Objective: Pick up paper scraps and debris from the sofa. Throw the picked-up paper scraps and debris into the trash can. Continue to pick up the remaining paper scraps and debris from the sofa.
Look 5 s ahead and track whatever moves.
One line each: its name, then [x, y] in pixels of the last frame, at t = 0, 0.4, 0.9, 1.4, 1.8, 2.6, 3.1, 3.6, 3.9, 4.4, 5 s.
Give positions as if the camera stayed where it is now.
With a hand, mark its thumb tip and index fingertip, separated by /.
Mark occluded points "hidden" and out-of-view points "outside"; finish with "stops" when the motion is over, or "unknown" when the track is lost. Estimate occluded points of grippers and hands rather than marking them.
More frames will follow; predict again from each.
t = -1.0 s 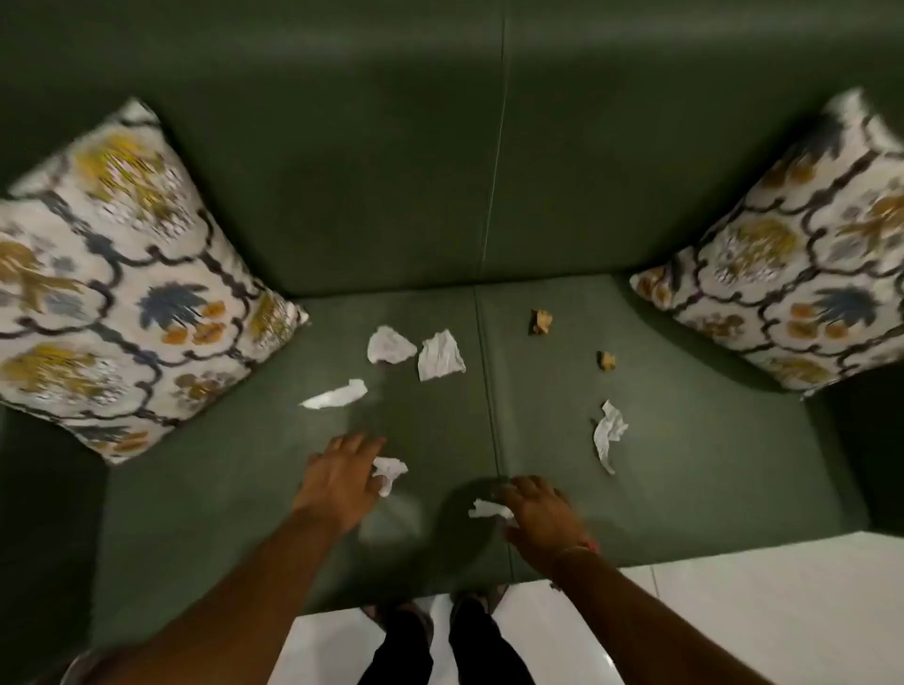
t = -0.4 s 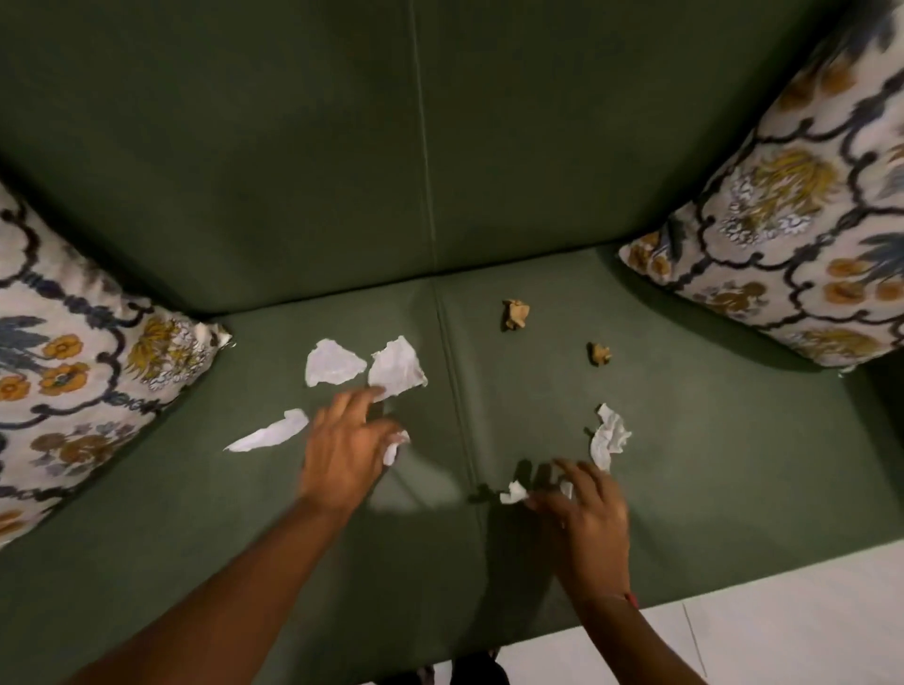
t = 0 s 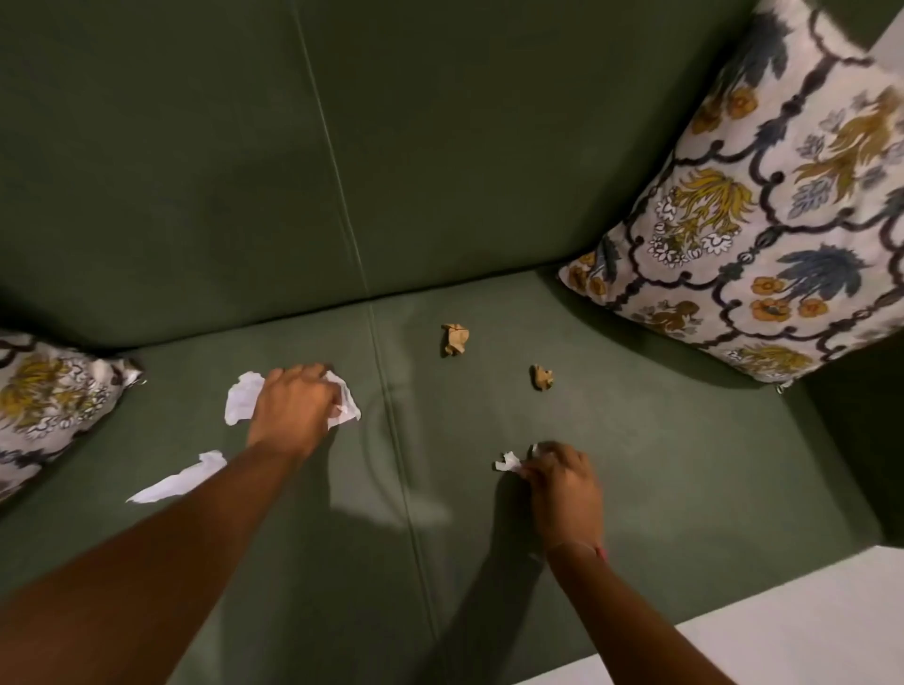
small twisted white paper: [510, 462] [535, 379] [484, 395] outside outside hidden hidden hidden hidden hidden hidden
square white paper scrap: [340, 401] [388, 432] [317, 495] outside outside hidden hidden hidden hidden hidden hidden
long crumpled white paper: [537, 452] [547, 433] [500, 440] outside outside hidden hidden hidden hidden hidden hidden
small brown debris piece: [542, 377] [548, 376] [505, 395] outside outside hidden hidden hidden hidden hidden hidden
larger brown debris piece: [455, 338] [455, 338] [455, 338] [455, 338] [455, 338] [455, 338] [455, 338] [457, 341] [457, 349] [353, 421] [179, 543]
white paper strip: [179, 480] [179, 480] [179, 480] [179, 480] [179, 480] [179, 480] [179, 480] [193, 477] [215, 474] [161, 494] outside
rounded white paper scrap: [244, 397] [244, 397] [244, 397] [244, 397] [244, 397] [244, 397] [244, 397] [244, 397] [244, 397] [239, 406] [127, 569]
left hand: [326, 411]/[336, 409] [386, 428]/[395, 435] [303, 494]/[314, 484] outside outside outside outside [190, 494]/[179, 447] [197, 489]/[195, 478] [129, 501]/[132, 504] outside
right hand: [523, 473]/[524, 464] [549, 388]/[577, 337] [497, 402]/[495, 389] outside outside outside [171, 643]/[178, 605] [455, 353]/[449, 313] [445, 353]/[443, 342] [239, 419]/[229, 417] [95, 592]/[118, 583]

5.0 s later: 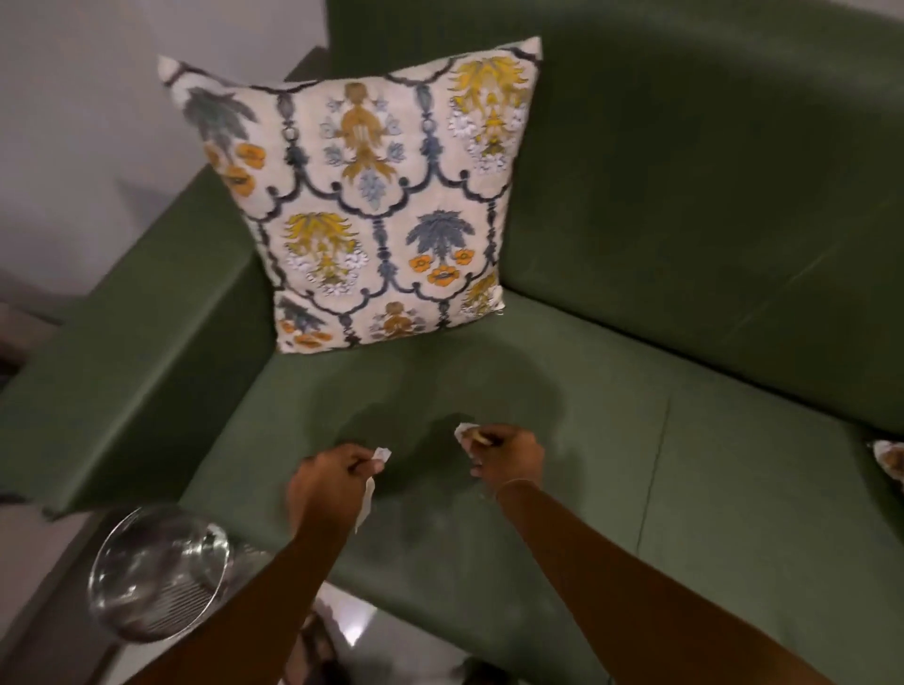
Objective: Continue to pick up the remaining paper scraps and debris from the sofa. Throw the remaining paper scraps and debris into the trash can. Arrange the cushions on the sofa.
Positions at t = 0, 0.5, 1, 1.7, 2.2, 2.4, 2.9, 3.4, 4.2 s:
larger brown debris piece: [482, 436] [216, 553] [181, 543] hidden hidden hidden hidden hidden hidden
white paper strip: [370, 484] [142, 598] [159, 563] hidden hidden hidden hidden hidden hidden
rounded white paper scrap: [466, 432] [194, 568] [175, 563] hidden hidden hidden hidden hidden hidden
floral patterned cushion: [370, 205] [370, 205] [370, 205] [370, 205] [373, 218] [456, 239] [507, 266] [460, 273] [460, 273]
floral patterned cushion: [890, 459] [890, 459] [890, 459] [890, 459] [890, 459] [890, 459] [890, 459] [890, 459] outside
left hand: [378, 461]/[376, 460] [108, 574]/[109, 574] [128, 572]/[131, 576] [287, 362]/[236, 321] [342, 289]/[311, 251] [399, 283]/[374, 236] [444, 314]/[419, 273] [840, 482]/[803, 407] outside
right hand: [456, 435]/[463, 438] [176, 572]/[190, 568] [152, 576]/[181, 557] [416, 333]/[432, 306] [437, 257]/[481, 225] [500, 287]/[553, 255] [566, 328]/[619, 300] outside outside

